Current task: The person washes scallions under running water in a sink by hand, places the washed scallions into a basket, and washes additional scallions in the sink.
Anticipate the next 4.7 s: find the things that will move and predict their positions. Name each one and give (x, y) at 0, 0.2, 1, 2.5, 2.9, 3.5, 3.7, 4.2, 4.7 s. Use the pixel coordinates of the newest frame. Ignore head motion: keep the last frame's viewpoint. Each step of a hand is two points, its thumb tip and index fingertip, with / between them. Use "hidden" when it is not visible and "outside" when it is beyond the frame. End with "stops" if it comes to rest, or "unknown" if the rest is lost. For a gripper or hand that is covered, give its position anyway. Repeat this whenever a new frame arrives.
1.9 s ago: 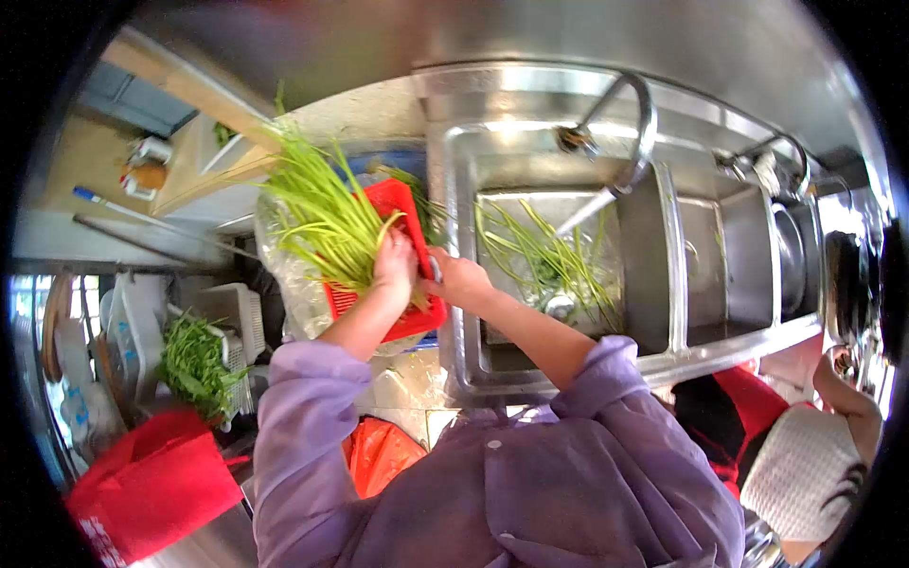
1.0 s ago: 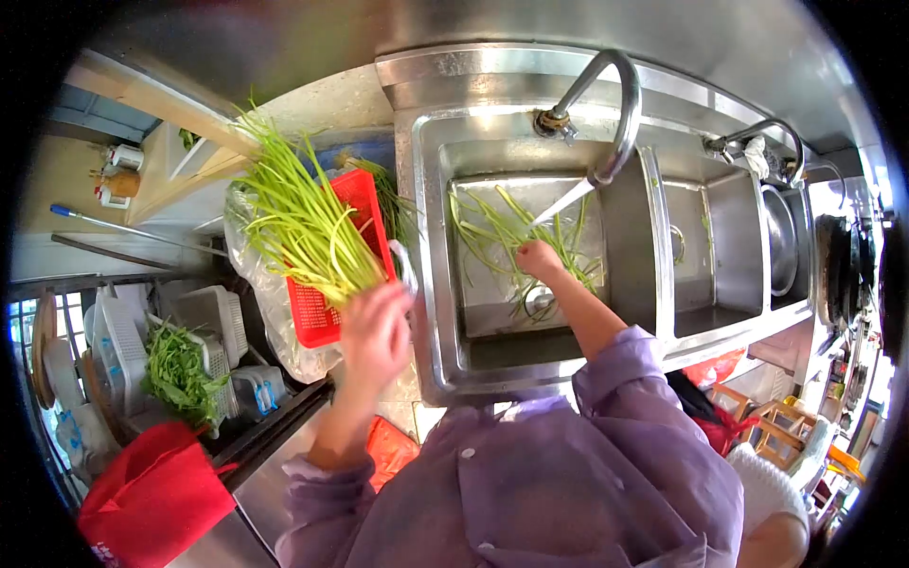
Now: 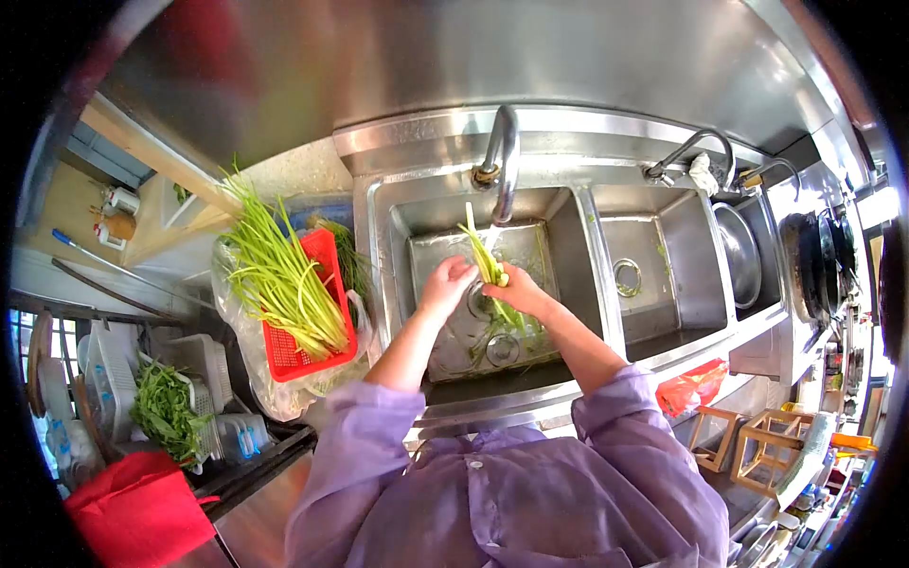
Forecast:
handful of pale green scallions: (491, 273) (507, 269) (535, 270) (530, 291) (519, 287) (527, 299) (532, 294) (494, 286) (493, 285)
left hand: (471, 265)/(468, 262) (488, 240)/(493, 234) (472, 259)/(473, 257) (483, 210)/(492, 215) (495, 223)/(495, 231) (477, 225)/(466, 230) (467, 218)/(461, 237) (495, 227)/(497, 249) (467, 231)/(470, 228)
right hand: (485, 290)/(486, 273) (496, 259)/(487, 260) (502, 248)/(500, 238) (510, 260)/(496, 263) (509, 247)/(496, 247) (494, 255)/(488, 253) (498, 258)/(492, 258) (494, 244)/(497, 235) (496, 222)/(486, 224)

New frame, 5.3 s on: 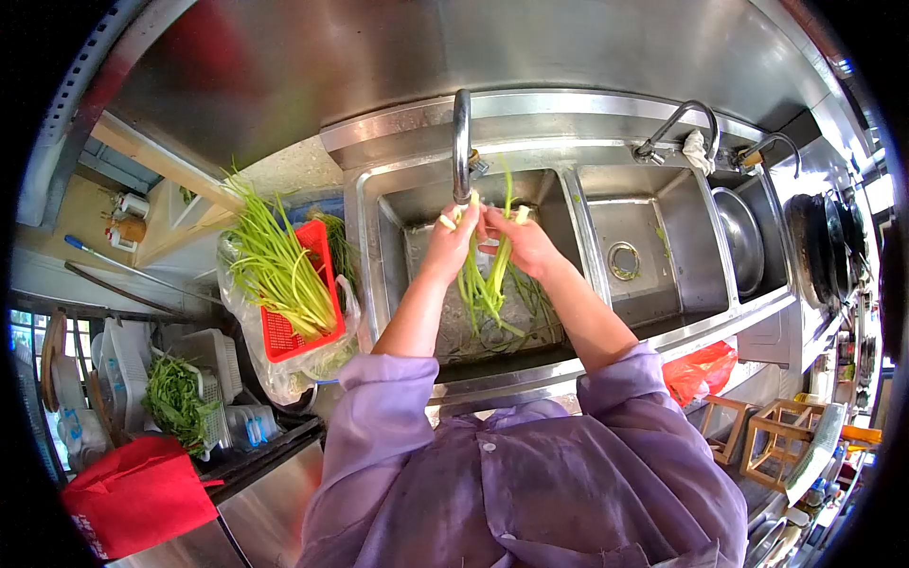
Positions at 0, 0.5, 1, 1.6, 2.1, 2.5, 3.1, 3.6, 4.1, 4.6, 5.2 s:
handful of pale green scallions: (481, 266) (465, 258) (462, 262) (454, 269) (471, 273) (459, 271) (465, 276) (453, 286) (477, 263) (453, 256) (484, 251)
left hand: (480, 204)/(486, 210) (440, 207)/(441, 207) (456, 217)/(457, 212) (448, 220)/(450, 205) (463, 217)/(467, 219) (464, 226)/(462, 225) (471, 233)/(478, 233) (436, 241)/(433, 243) (459, 220)/(456, 222) (440, 202)/(441, 198) (473, 193)/(469, 194)
right hand: (492, 214)/(479, 214) (458, 236)/(458, 234) (473, 217)/(472, 213) (467, 224)/(466, 235) (472, 210)/(466, 209) (473, 199)/(454, 207) (482, 213)/(478, 217) (548, 179)/(545, 183) (530, 214)/(527, 220) (434, 185)/(444, 189) (474, 245)/(469, 203)

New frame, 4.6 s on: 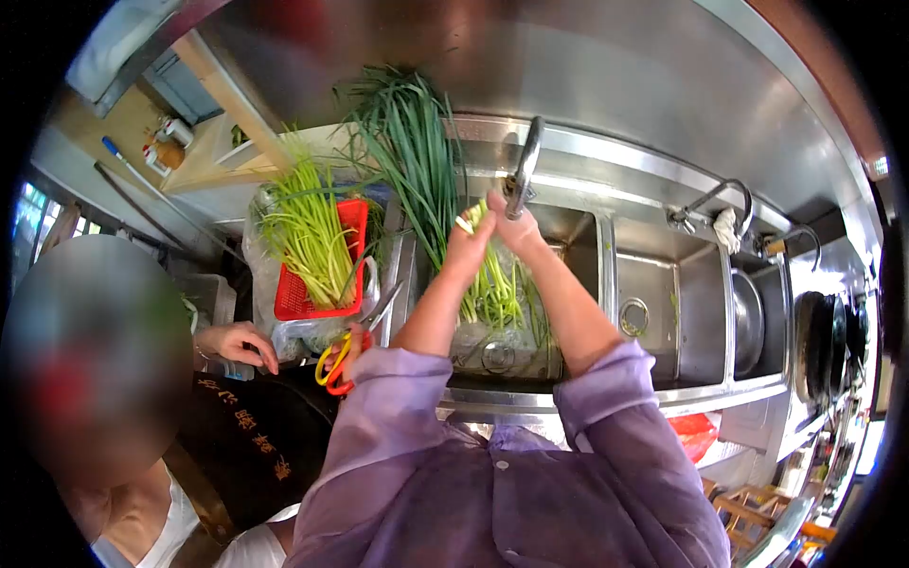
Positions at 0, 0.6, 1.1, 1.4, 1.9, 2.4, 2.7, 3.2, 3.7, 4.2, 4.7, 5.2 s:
red plastic basket: (322, 263) (322, 263) (322, 263) (322, 263) (322, 263) (322, 263) (322, 263) (322, 263) (327, 267) (319, 294) (459, 455) (459, 538)
large pile of pale green scallions: (310, 231) (310, 231) (310, 231) (310, 231) (310, 231) (310, 231) (310, 231) (310, 231) (299, 234) (284, 262) (460, 428) (446, 538)
handful of pale green scallions: (487, 267) (518, 269) (494, 239) (478, 204) (453, 167) (360, 144) (370, 207) (317, 256) hidden hidden hidden hidden
left hand: (492, 212)/(493, 209) (523, 213)/(518, 213) (502, 196)/(494, 194) (480, 171)/(481, 181) (431, 102)/(434, 116) (400, 124)/(386, 127) (374, 212)/(378, 190) (312, 308)/(327, 282) (293, 295)/(292, 295) (282, 338)/(281, 333) (394, 502)/(389, 502) outside
right hand: (487, 196)/(493, 204) (512, 261)/(515, 222) (477, 242)/(479, 226) (499, 260)/(498, 246) (503, 252)/(511, 243) (556, 300)/(557, 297) (533, 304)/(533, 299) (461, 318)/(462, 313) (375, 212)/(373, 208) (438, 274)/(432, 272) (516, 402)/(497, 389) (494, 504)/(488, 483)

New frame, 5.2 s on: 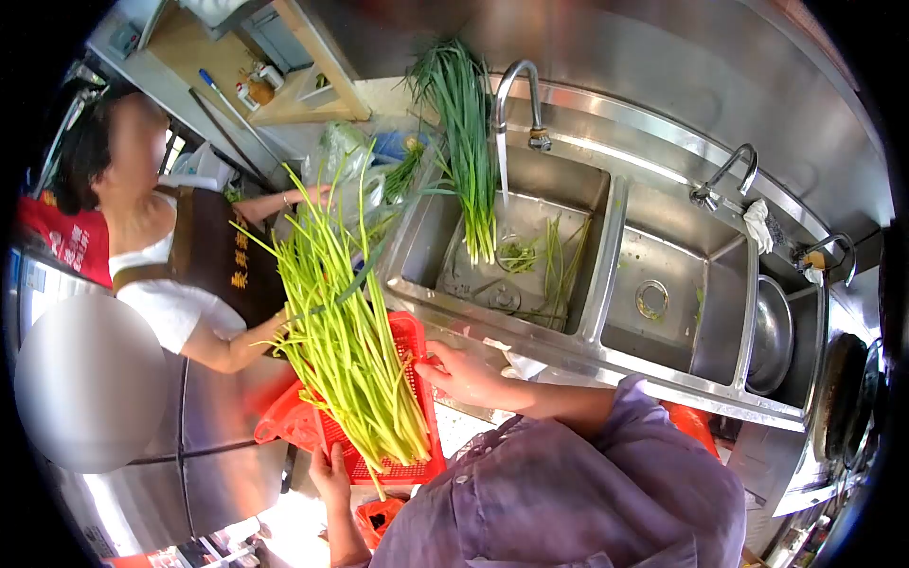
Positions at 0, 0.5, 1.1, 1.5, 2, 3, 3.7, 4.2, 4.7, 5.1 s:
red plastic basket: (378, 399) (376, 438) (373, 454) (464, 401) (687, 360) (744, 383) stops
large pile of pale green scallions: (345, 341) (343, 398) (339, 403) (496, 342) (734, 330) (773, 341) stops
small bunch of pale green scallions: (557, 263) (557, 263) (557, 263) (557, 263) (557, 263) (557, 263) (557, 263) (525, 249) (521, 189) (494, 199)
left hand: (336, 444)/(335, 441) (338, 473)/(338, 475) (334, 485)/(335, 482) (401, 413)/(399, 411) (668, 321)/(658, 314) (723, 368)/(715, 349) (440, 283)/(445, 280) (425, 238)/(428, 236) (519, 191)/(517, 188) (489, 177)/(495, 182)
right hand: (419, 368)/(427, 355) (378, 195)/(369, 200) (445, 249)/(466, 251) (575, 389)/(557, 381) (724, 383)/(722, 378) (799, 392)/(804, 389) (542, 230)/(551, 234) (511, 254)/(520, 260) (509, 204)/(514, 205) (531, 204)/(526, 210)

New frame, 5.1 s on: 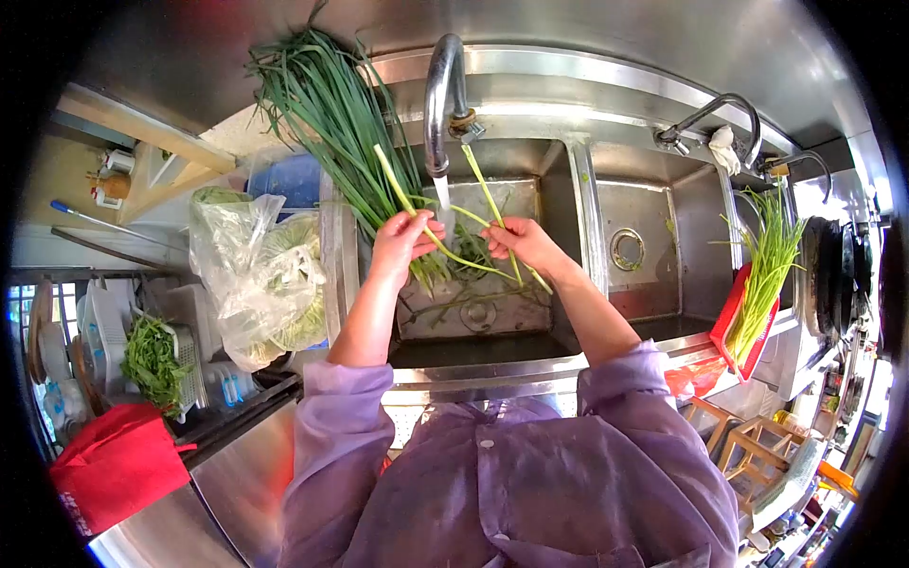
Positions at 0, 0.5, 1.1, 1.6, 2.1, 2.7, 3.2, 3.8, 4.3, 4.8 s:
small bunch of pale green scallions: (440, 239) (397, 224) (420, 232) (444, 234) (458, 220) (405, 200) (362, 261) (413, 240) (452, 197) (361, 246)
single scallion stalk: hidden hidden hidden hidden hidden hidden (478, 243) (457, 234) hidden hidden
left hand: (425, 216)/(433, 216) (364, 208)/(374, 202) (421, 198)/(429, 213) (407, 229)/(414, 213) (457, 178)/(464, 176) (405, 172)/(415, 169) (352, 251)/(365, 243) (415, 215)/(422, 211) (469, 194)/(475, 197) (359, 230)/(367, 224)
right hand: (492, 230)/(486, 237) (492, 247)/(492, 258) (499, 218)/(496, 216) (514, 223)/(504, 220) (473, 243)/(468, 254) (461, 228)/(466, 223) (482, 245)/(496, 234) (456, 235)/(455, 236) (482, 248)/(485, 243) (464, 303)/(460, 298)

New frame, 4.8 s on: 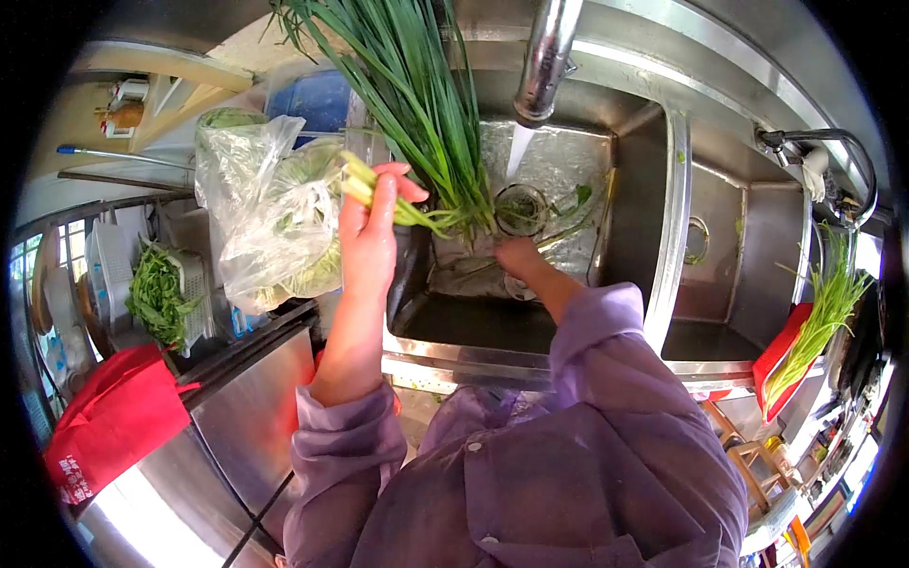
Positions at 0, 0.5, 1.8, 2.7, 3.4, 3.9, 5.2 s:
small bunch of pale green scallions: (391, 202) (338, 218) (525, 178) (432, 208) (508, 178) (475, 131) (442, 192)
single scallion stalk: (511, 253) (536, 178) hidden hidden hidden hidden hidden
left hand: (390, 179)/(403, 170) (321, 185)/(338, 173) (547, 175)/(541, 166) (450, 184)/(455, 189) (542, 130)/(546, 129) (503, 98)/(493, 98) (466, 170)/(476, 170)
right hand: (507, 263)/(503, 255) (552, 200)/(551, 188) (536, 168)/(515, 180) (543, 204)/(539, 200) (540, 170)/(540, 169) (475, 169)/(478, 147) (522, 188)/(530, 179)

